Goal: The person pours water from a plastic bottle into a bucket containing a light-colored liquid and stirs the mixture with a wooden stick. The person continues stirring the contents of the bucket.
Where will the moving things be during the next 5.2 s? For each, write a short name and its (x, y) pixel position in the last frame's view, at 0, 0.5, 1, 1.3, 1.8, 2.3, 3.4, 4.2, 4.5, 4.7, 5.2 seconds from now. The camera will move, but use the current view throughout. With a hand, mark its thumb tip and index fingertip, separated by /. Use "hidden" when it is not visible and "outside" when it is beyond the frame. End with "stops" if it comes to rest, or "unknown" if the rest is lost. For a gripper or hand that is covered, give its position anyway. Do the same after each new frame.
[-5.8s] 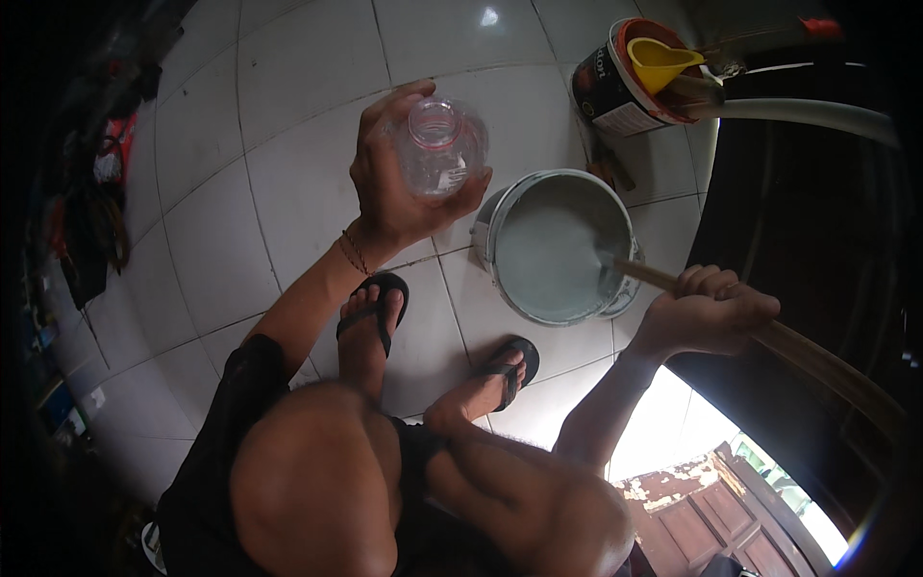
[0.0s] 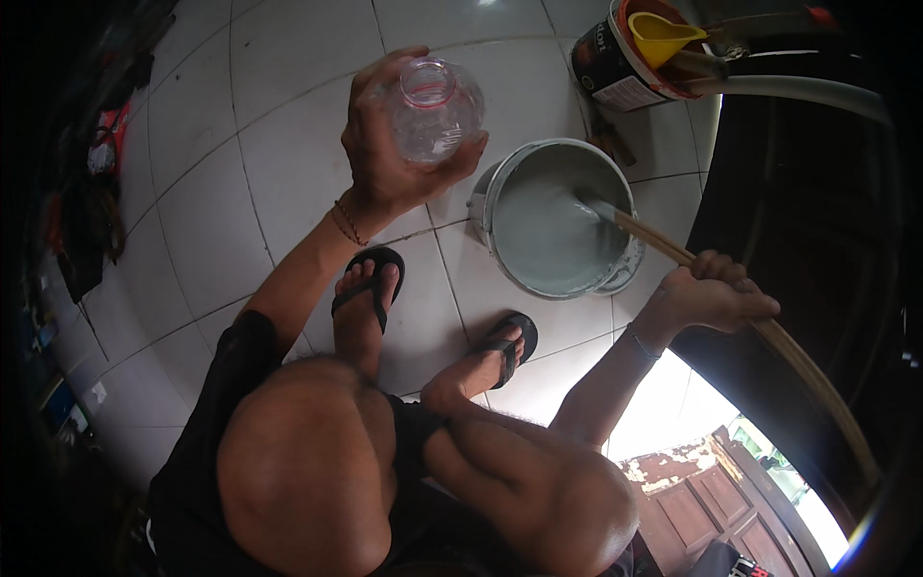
clear plastic bottle with red label: (434, 114) (440, 114) (439, 113) (434, 112) (432, 106) (423, 151) (407, 203) (398, 218) stops
wooden stirring stick: hidden hidden hidden (711, 289) (703, 313) (704, 336) (715, 347) stops
left hand: (480, 135)/(419, 67) (483, 136)/(422, 65) (484, 142)/(412, 65) (473, 160)/(397, 83) (469, 141)/(442, 84) (420, 196)/(379, 99) (382, 234)/(407, 140) (373, 249)/(404, 159) stops

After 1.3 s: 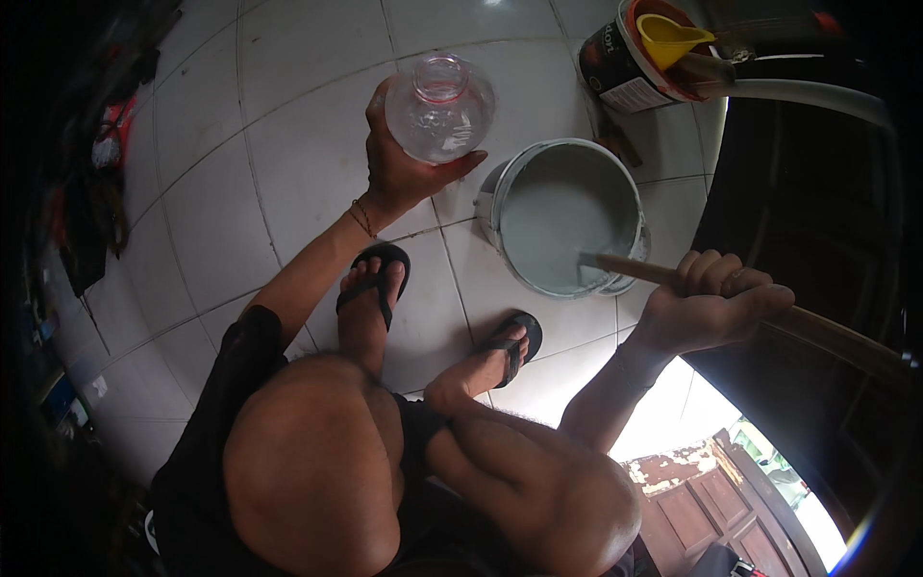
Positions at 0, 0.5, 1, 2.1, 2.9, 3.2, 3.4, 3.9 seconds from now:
clear plastic bottle with red label: (440, 111) (437, 104) (429, 149) (412, 201) (403, 216) stops
wooden stirring stick: (714, 290) (706, 313) (707, 336) (717, 348) stops
left hand: (478, 159)/(403, 81) (474, 140)/(448, 83) (425, 195)/(386, 97) (387, 232)/(413, 138) (377, 247)/(409, 157) stops
right hand: (800, 303)/(737, 292) (790, 334)/(726, 332) (801, 482)/(757, 466) (821, 511)/(772, 489) (811, 508)/(773, 486) (813, 502)/(773, 483) stops

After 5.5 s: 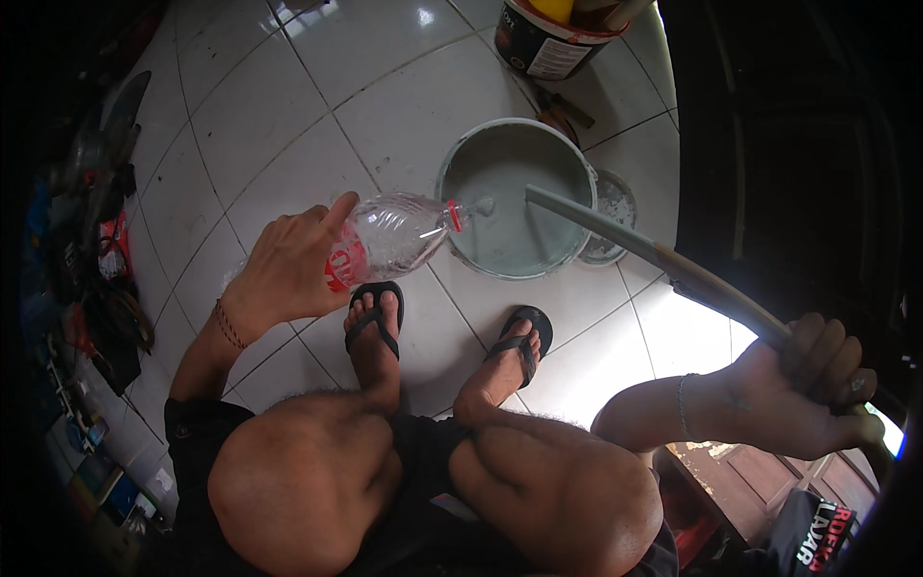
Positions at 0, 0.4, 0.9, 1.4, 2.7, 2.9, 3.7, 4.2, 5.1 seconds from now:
clear plastic bottle with red label: (362, 244) (362, 237) (362, 236) (362, 235) (361, 233) (361, 232) (328, 179) (325, 146) (325, 152)
wooden stirring stick: (701, 281) (702, 279) (703, 281) (704, 280) (702, 281) (700, 279) (701, 230) (687, 228) (687, 219)
left hand: (350, 283)/(351, 197) (347, 277)/(348, 193) (335, 280)/(346, 190) (338, 271)/(347, 190) (338, 269)/(346, 189) (338, 269)/(346, 188) (355, 221)/(330, 161) (371, 163)/(328, 122) (377, 167)/(330, 130)
right hand: (881, 421)/(822, 407) (873, 435)/(821, 412) (871, 442)/(822, 412) (871, 438)/(820, 411) (870, 430)/(817, 407) (872, 419)/(819, 400) (790, 244)/(715, 236) (769, 248)/(695, 235) (755, 241)/(689, 227)

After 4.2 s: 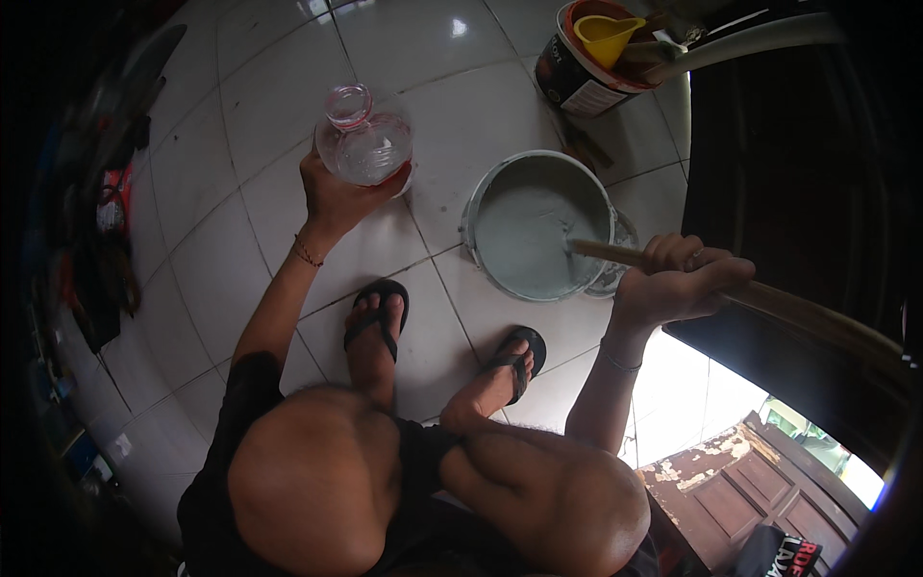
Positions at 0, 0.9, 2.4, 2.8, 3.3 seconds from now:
wooden stirring stick: (692, 276) (692, 268) (688, 253) (666, 260) (663, 257)
right hand: (760, 299)/(698, 283) (749, 292)/(692, 274) (760, 264)/(699, 254) (740, 277)/(671, 257) (747, 264)/(670, 257)

